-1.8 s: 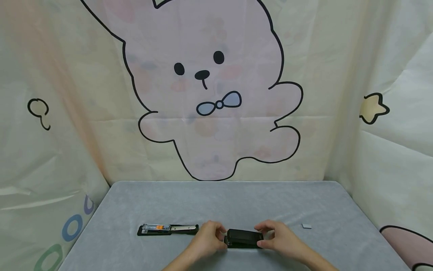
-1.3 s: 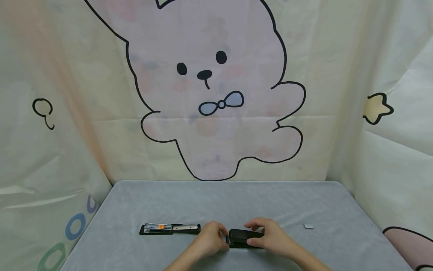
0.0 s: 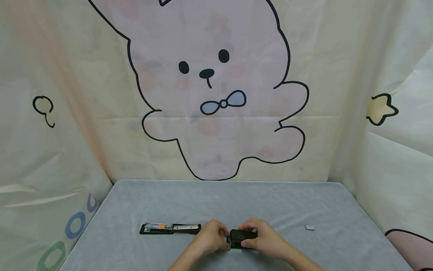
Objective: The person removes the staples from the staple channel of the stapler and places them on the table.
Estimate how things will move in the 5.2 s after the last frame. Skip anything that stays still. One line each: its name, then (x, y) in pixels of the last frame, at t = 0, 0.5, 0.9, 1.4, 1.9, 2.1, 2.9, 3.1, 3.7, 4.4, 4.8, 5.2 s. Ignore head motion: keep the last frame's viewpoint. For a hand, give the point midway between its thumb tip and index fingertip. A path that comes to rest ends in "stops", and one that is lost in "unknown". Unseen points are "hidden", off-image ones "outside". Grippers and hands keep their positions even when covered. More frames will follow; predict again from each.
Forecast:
black stapler: (246, 240) (247, 240) (247, 240) (248, 240) (248, 241) (248, 241) (251, 242) (252, 242) (254, 241) (259, 241) (262, 241) (264, 241)
right hand: (242, 240) (244, 237) (247, 237) (249, 235) (250, 235) (251, 235) (264, 233) (267, 232) (275, 231) (284, 232) (289, 234) (293, 237)

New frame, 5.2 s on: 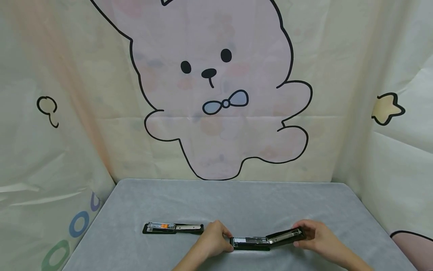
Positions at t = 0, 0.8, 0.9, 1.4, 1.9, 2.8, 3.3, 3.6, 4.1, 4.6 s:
right hand: (296, 238) (299, 244) (299, 244) (301, 227) (291, 220) (260, 240) (253, 246) (249, 246) (247, 243) (245, 244)

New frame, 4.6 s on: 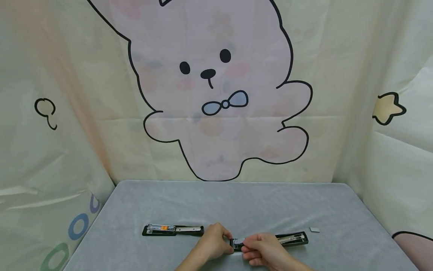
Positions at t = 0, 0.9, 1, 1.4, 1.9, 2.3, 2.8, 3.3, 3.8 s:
silver strip of staples: (239, 241) (239, 242) (241, 241) (252, 232) (274, 223) (295, 223) (308, 230) (319, 236) hidden
right hand: (246, 245) (246, 243) (248, 242) (259, 234) (282, 226) (306, 226) unknown

